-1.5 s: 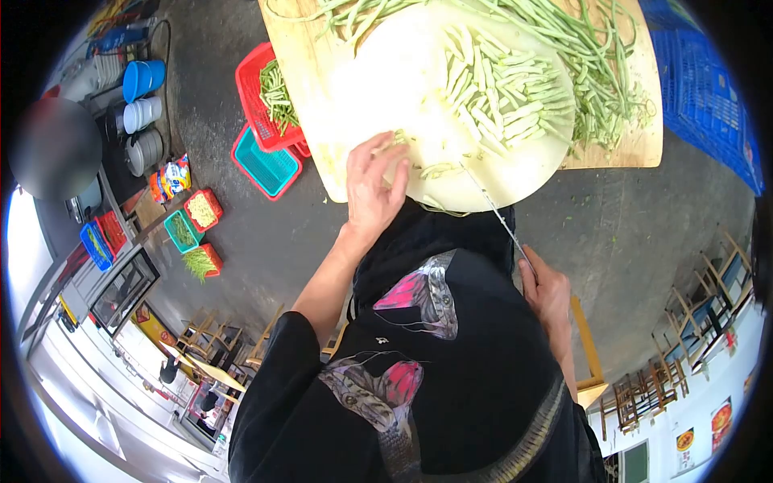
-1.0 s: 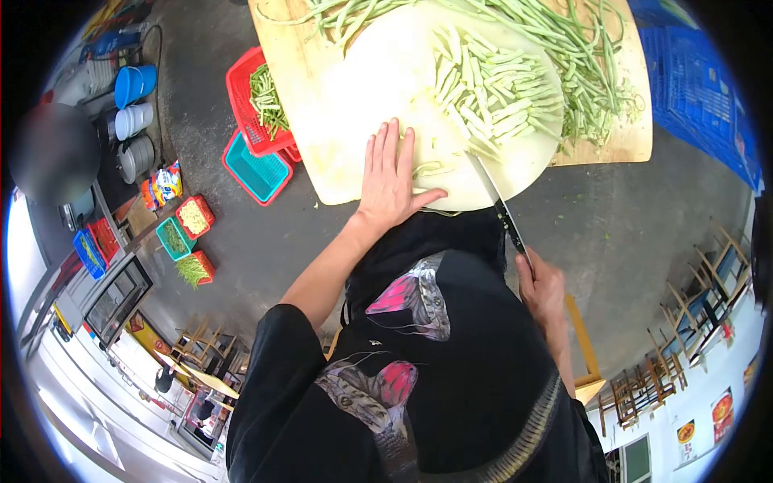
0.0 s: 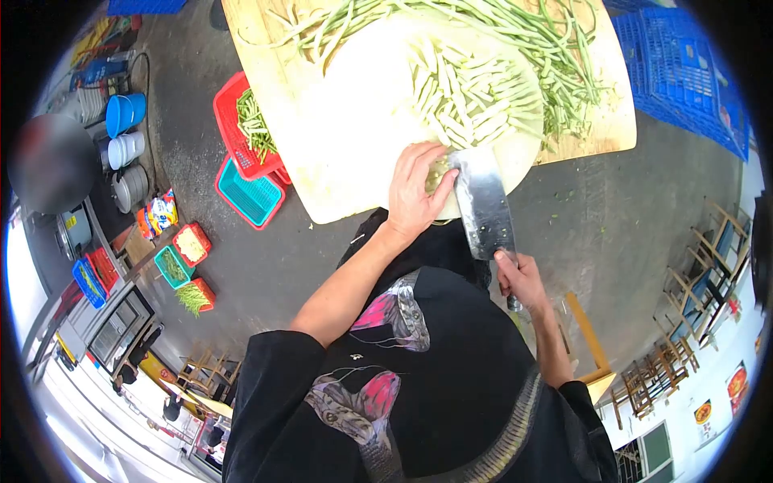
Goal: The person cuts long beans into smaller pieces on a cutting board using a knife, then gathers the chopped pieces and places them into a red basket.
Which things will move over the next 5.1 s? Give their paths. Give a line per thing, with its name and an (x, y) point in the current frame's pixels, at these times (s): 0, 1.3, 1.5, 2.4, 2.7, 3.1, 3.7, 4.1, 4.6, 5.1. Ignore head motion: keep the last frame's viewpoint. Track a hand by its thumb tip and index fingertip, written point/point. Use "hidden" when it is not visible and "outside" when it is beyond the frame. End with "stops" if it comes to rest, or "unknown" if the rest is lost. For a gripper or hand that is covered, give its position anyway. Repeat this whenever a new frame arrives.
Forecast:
steel cleaver: (487, 214) (586, 160) (589, 156) (498, 181) (489, 187) (489, 188) (496, 188) (496, 191) (481, 197) (480, 199)
small clump of bean trimmings: (438, 171) (598, 100) (586, 85) hidden hidden hidden hidden hidden hidden hidden
small bunch of cut bean pieces: (429, 76) (429, 76) (429, 76) (420, 73) (414, 77) (409, 78) (402, 73) stops
short pale bean piece: hidden hidden hidden hidden hidden hidden hidden (419, 122) (411, 144) (413, 135)
left hand: (453, 173)/(444, 149) (612, 108)/(612, 102) (600, 104)/(601, 98) (412, 96)/(400, 78) (422, 108)/(408, 78) (409, 120)/(404, 110) (428, 124)/(424, 115) (409, 138)/(408, 134) (403, 147)/(408, 140) (409, 150)/(408, 140)
right hand: (498, 252)/(504, 278) (577, 188)/(561, 217) (580, 185)/(562, 211) (514, 233)/(517, 260) (504, 238)/(507, 264) (506, 240)/(508, 264) (509, 238)/(512, 266) (507, 243)/(506, 266) stops

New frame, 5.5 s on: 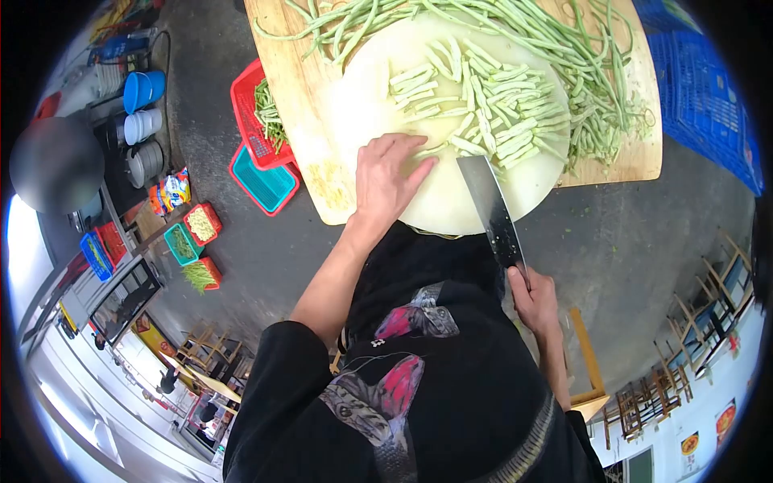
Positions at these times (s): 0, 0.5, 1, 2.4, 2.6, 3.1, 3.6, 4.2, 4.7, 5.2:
small bunch of cut bean pieces: (424, 86) (424, 86) (424, 86) (435, 74) (419, 80) (417, 75) (432, 76) (425, 83) stops
left hand: (421, 156)/(418, 144) (407, 125)/(409, 111) (433, 131)/(431, 125) (435, 95)/(429, 74) (418, 102)/(412, 88) (475, 104)/(476, 83) (426, 98)/(430, 90) (398, 124)/(392, 112) (416, 122)/(413, 114) (431, 120)/(426, 108)

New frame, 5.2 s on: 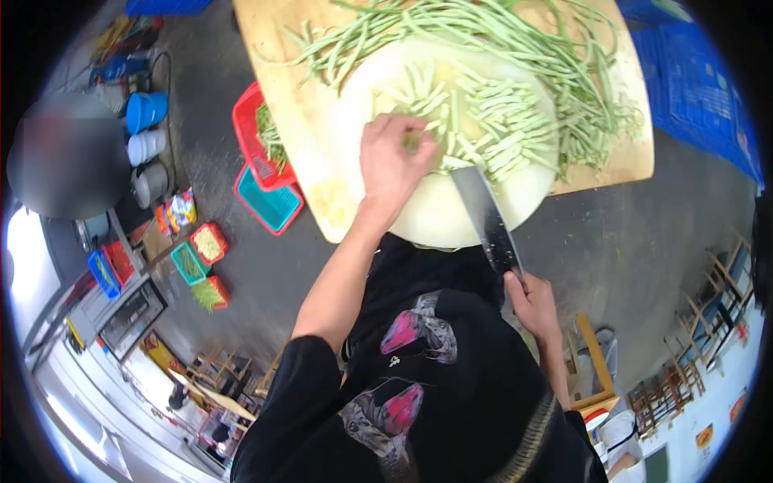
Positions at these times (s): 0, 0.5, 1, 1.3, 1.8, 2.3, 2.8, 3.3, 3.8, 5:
steel cleaver: (489, 226) (496, 237) (503, 241) (547, 233) (518, 232) (520, 231) (528, 235) (538, 241) (543, 237) (568, 215)
short pale bean piece: hidden hidden hidden hidden hidden (437, 152) (477, 136) (579, 137) hidden hidden
left hand: (423, 140)/(418, 129) (583, 132)/(580, 117) (460, 153)/(469, 136) (454, 172)/(463, 153) (413, 154)/(409, 143) (431, 164)/(428, 154) (471, 143)/(479, 150) (578, 130)/(577, 120) (481, 159)/(475, 144) (483, 122)/(499, 106)
right hand: (507, 276)/(511, 287) (511, 275)/(508, 277) (523, 290)/(522, 291) (548, 285)/(543, 302) (528, 286)/(527, 301) (528, 284)/(526, 299) (535, 288)/(533, 304) (542, 293)/(539, 310) (545, 288)/(538, 303) (563, 264)/(556, 272)

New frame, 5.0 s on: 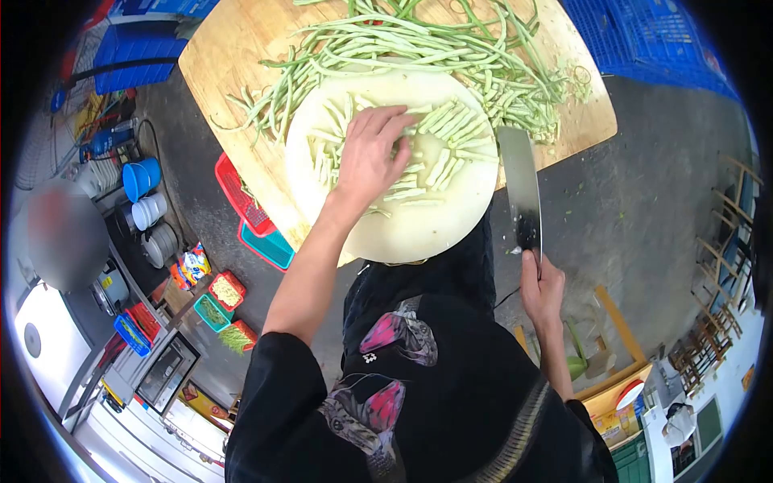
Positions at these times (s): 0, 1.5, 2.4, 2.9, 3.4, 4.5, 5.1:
steel cleaver: (523, 202) (489, 162) (501, 183) (502, 172) (494, 162) (480, 165) (456, 160)
large bunch of cut bean pieces: (444, 135) (426, 148) (426, 145) (426, 145) (426, 145) (408, 146) (407, 146)
small bunch of cut bean pieces: (342, 147) (342, 147) (342, 147) (342, 147) (342, 147) (359, 168) (345, 179)
left hand: (404, 139)/(412, 120) (414, 141)/(412, 123) (447, 140)/(442, 137) (457, 139)/(451, 138) (455, 138)/(451, 134) (374, 157)/(357, 127) (436, 150)/(388, 103)
right hand: (527, 254)/(524, 262) (510, 214)/(512, 219) (515, 235)/(514, 244) (521, 227)/(521, 223) (515, 220)/(516, 215) (488, 206)/(494, 234) (460, 200)/(468, 225)

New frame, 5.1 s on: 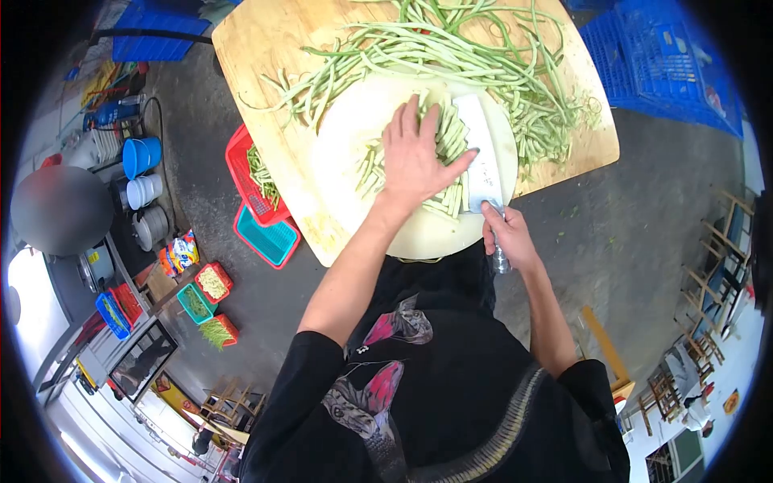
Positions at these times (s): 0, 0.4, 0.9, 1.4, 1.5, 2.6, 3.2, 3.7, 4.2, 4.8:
steel cleaver: (482, 167) (471, 167) (494, 163) (502, 156) (503, 151) (262, 183) (278, 202) (518, 190) (476, 193) (487, 181)
large bunch of cut bean pieces: (438, 149) (454, 142) (480, 143) (489, 136) (493, 131) (253, 168) (265, 177) stops
small bunch of cut bean pieces: (377, 171) (393, 174) (393, 174) (393, 174) (393, 174) (393, 174) (393, 174) (400, 179) (406, 172) (409, 174)
left hand: (470, 154)/(433, 106) (484, 149)/(450, 109) (508, 145)/(477, 106) (520, 142)/(488, 103) (522, 140)/(488, 98) (238, 169)/(233, 165) (268, 231)/(272, 226) (415, 236)/(375, 168) (419, 204)/(378, 148) (403, 191)/(384, 163)
right hand: (483, 203)/(486, 227) (469, 198)/(470, 222) (496, 197)/(498, 222) (508, 196)/(511, 221) (508, 196)/(512, 222) (262, 197)/(272, 209) (292, 242)/(305, 253) (522, 239)/(525, 245) (505, 234)/(504, 223) (516, 228)/(516, 220)

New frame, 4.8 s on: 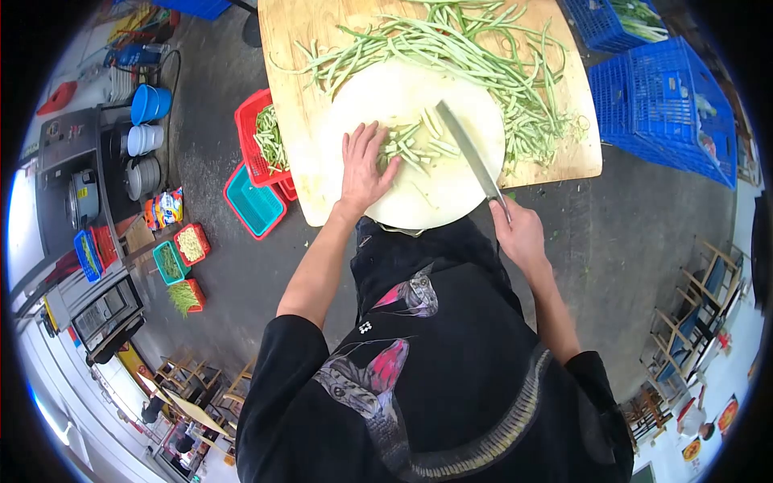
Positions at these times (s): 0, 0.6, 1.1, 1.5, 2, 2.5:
steel cleaver: (475, 161) (479, 200) (474, 217) (475, 222) (483, 217) (498, 171)
left hand: (399, 160)/(387, 131) (424, 198)/(417, 193) (431, 199)/(426, 194) (431, 197)/(427, 192) (429, 200)/(427, 192) (384, 175)/(376, 163)
right hand: (495, 204)/(496, 200) (506, 245)/(504, 236) (498, 260)/(497, 253) (500, 259)/(499, 252) (505, 256)/(506, 258) (508, 207)/(510, 229)

